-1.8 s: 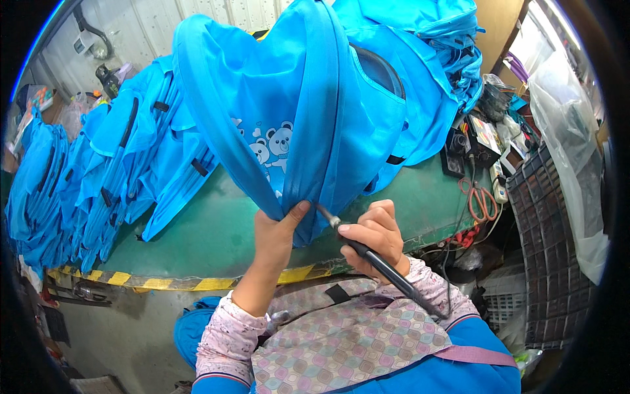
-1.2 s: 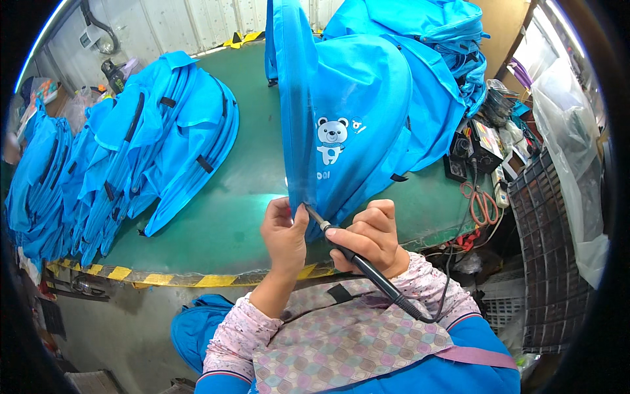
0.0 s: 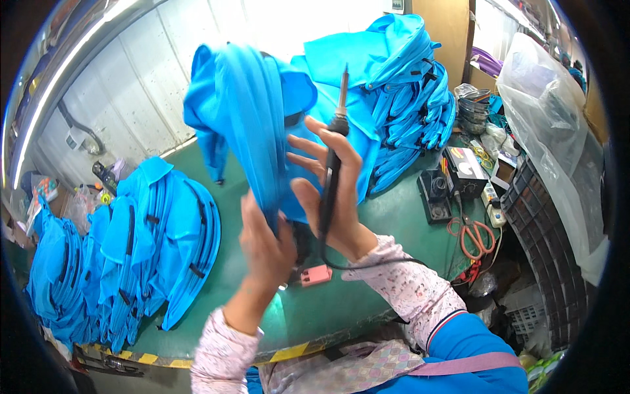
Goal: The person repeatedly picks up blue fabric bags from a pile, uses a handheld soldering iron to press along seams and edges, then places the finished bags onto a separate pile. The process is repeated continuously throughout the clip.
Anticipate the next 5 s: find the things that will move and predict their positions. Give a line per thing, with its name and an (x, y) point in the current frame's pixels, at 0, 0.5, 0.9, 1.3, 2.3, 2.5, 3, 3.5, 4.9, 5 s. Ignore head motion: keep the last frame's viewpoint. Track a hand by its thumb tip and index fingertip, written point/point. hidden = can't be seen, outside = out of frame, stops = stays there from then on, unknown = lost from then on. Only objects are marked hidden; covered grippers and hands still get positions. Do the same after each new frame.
black soldering iron: (334, 158) (408, 194) (351, 224) (316, 266) (351, 240) (346, 242) (271, 259) (310, 235) (314, 279) (315, 278)
blue fabric canopy with bear print: (256, 123) (373, 62) (363, 56) stops
headlamp with black strap: (298, 251) (289, 254) (285, 255) (293, 253) (279, 262) (279, 262) hidden hidden hidden hidden
blue fabric canopy with bear print: (120, 241) (120, 241) (120, 241) (120, 241) (96, 248) (68, 243) (184, 275) (220, 255) (248, 237) (250, 237)
left hand: (281, 215)/(256, 185) (381, 76)/(379, 51) (292, 280)/(296, 244) (311, 276)/(296, 254) (77, 261)/(73, 270) (32, 269)/(39, 270) (161, 300)/(152, 287) (286, 309)/(285, 293) (275, 311)/(261, 293) (274, 311)/(261, 293)
right hand: (292, 190)/(327, 134) (389, 204)/(402, 182) (334, 250)/(340, 212) (310, 279)/(300, 253) (340, 249)/(337, 228) (332, 250)/(330, 228) (233, 276)/(263, 222) (269, 229)/(295, 194) (300, 286)/(288, 281) (301, 283)/(292, 277)

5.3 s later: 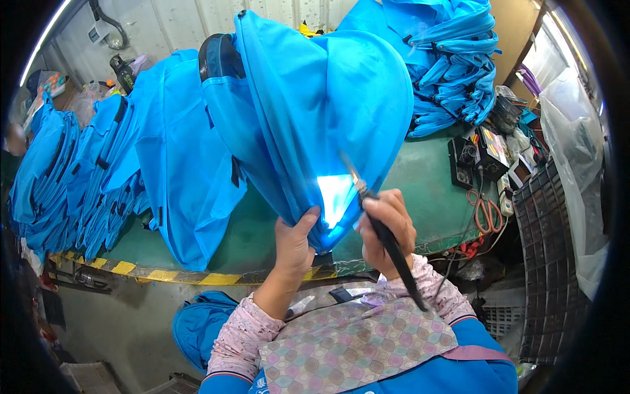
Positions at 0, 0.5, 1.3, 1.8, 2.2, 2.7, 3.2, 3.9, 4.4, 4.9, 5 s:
black soldering iron: (381, 227) (343, 263) (399, 141) (480, 156) (332, 120) (378, 149) (368, 268) (381, 265) (352, 269) (416, 205) (440, 176)
blue fabric canopy with bear print: (300, 128) (307, 121) (284, 124) (275, 127) (278, 117) (291, 123) (299, 120) (313, 117) (342, 116) (343, 119) (334, 117)
left hand: (318, 210)/(309, 194) (314, 208)/(303, 196) (192, 76)/(183, 64) outside (290, 244)/(276, 214) (298, 205)/(300, 183) (320, 206)/(313, 186) (309, 219)/(305, 205) (318, 208)/(310, 212) (316, 208)/(306, 203) (309, 206)/(300, 199)
right hand: (350, 227)/(362, 204) (319, 248)/(319, 230) (360, 147)/(383, 123) (392, 144)/(473, 138) (302, 139)/(313, 100) (349, 146)/(361, 133) (344, 257)/(347, 243) (349, 258)/(356, 238) (330, 256)/(331, 246) (395, 202)/(400, 184) (423, 166)/(438, 148)

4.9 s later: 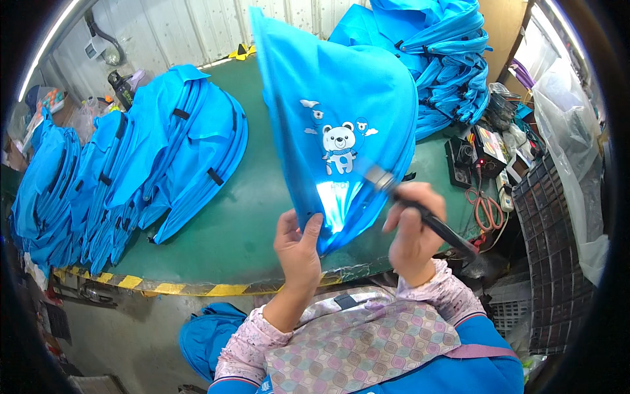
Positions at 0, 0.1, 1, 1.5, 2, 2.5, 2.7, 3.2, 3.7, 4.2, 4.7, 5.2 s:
black soldering iron: (413, 207) (436, 177) (452, 146) (461, 150) (438, 165) (387, 173) (388, 179) (336, 135) (380, 140) (407, 249) (390, 258) (357, 192)
blue fabric canopy with bear print: (340, 128) (330, 126) (405, 20) (412, 34) (419, 42) stops
blue fabric canopy with bear print: (103, 158) (103, 158) (103, 158) (103, 158) (107, 157) (45, 131) (89, 119) (236, 136) (268, 135) (278, 134) (280, 132) (294, 128)
left hand: (318, 216)/(308, 211) (311, 214)/(301, 208) (436, 42)/(434, 27) (428, 79)/(431, 49) (128, 170)/(116, 164) unknown
right hand: (393, 206)/(397, 187) (419, 168)/(433, 150) (436, 149)/(450, 136) (455, 150)/(461, 139) (424, 168)/(434, 146) (370, 184)/(373, 165) (358, 184)/(378, 153) (304, 144)/(324, 111) (340, 143)/(373, 118) (377, 238)/(384, 223) (364, 246)/(367, 233) (347, 215)/(334, 203)

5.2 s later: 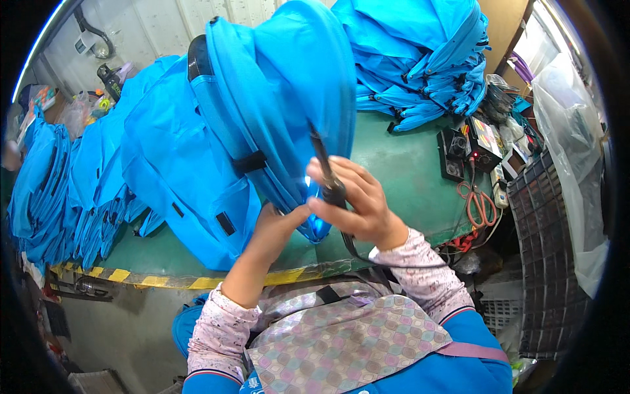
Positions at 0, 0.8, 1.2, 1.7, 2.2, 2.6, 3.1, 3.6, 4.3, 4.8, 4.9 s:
black soldering iron: (333, 187) (352, 262) (410, 170) (381, 114) (402, 127) (445, 92) (347, 131) (353, 260) (356, 265) (320, 268) (320, 266)
blue fabric canopy with bear print: (271, 118) (288, 121) (282, 121) (265, 114) (273, 116) (238, 121) (230, 131) (272, 122) (268, 124) (296, 119) (297, 117)
left hand: (309, 204)/(301, 183) (308, 203)/(306, 193) (300, 213)/(298, 197) (207, 160)/(163, 147) (209, 39)/(203, 42) unknown
right hand: (324, 211)/(306, 200) (325, 245)/(324, 229) (392, 167)/(388, 150) (365, 115)/(382, 83) (381, 124)/(404, 102) (373, 69)/(449, 37) (310, 128)/(343, 100) (332, 252)/(331, 238) (326, 253)/(325, 238) (300, 251)/(290, 239) (299, 244)/(291, 234)

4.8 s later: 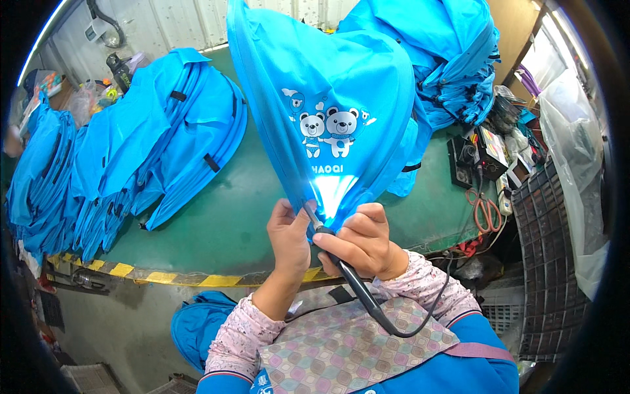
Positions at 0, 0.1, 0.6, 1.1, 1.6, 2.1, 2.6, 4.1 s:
black soldering iron: (345, 266) (345, 264) (434, 162) (459, 122) (455, 154) (443, 153) (427, 168) (397, 265)
blue fabric canopy with bear print: (330, 118) (331, 117) (324, 112) (371, 8) (419, 23) (423, 32) stops
blue fabric canopy with bear print: (143, 118) (143, 118) (143, 118) (143, 118) (143, 118) (147, 118) (89, 71) (292, 122)
left hand: (310, 203)/(303, 206) (311, 205)/(306, 208) (309, 189)/(295, 179) (387, 43)/(395, 20) (457, 54)/(453, 35) (188, 110)/(172, 100) (37, 74)/(55, 71) (332, 211)/(326, 195)
right hand: (324, 249)/(317, 237) (323, 242)/(317, 232) (428, 149)/(441, 140) (438, 114)/(457, 98) (448, 145)/(454, 137) (432, 145)/(442, 130) (399, 164)/(419, 147) (368, 254)/(374, 242)

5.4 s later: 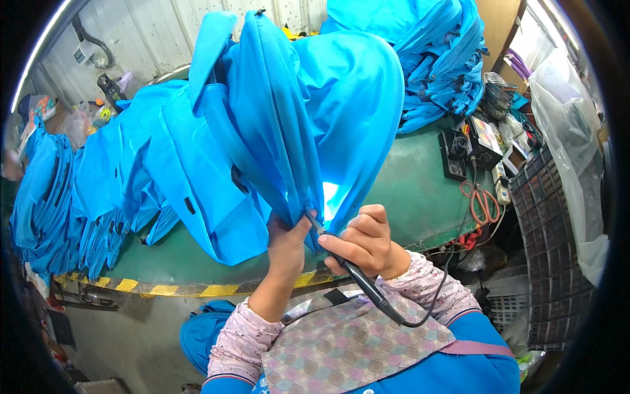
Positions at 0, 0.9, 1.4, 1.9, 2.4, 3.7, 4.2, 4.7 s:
black soldering iron: (349, 266) (384, 120) (423, 132) (363, 135) (379, 269) (342, 263) (422, 144) (432, 106)
blue fabric canopy with bear print: (290, 128) (266, 103) outside (273, 125) (300, 122) (333, 123) (342, 82) outside
left hand: (310, 213)/(299, 201) (227, 53)/(212, 57) (131, 6)/outside (292, 216)/(286, 193) (314, 209)/(308, 198) (310, 213)/(295, 216) (332, 198)/(283, 158) (386, 8)/outside
right hand: (323, 255)/(323, 238) (358, 117)/(376, 94) (348, 135)/(395, 105) (320, 134)/(347, 110) (355, 259)/(354, 246) (319, 244)/(314, 225) (409, 130)/(432, 120) (408, 108)/(426, 91)

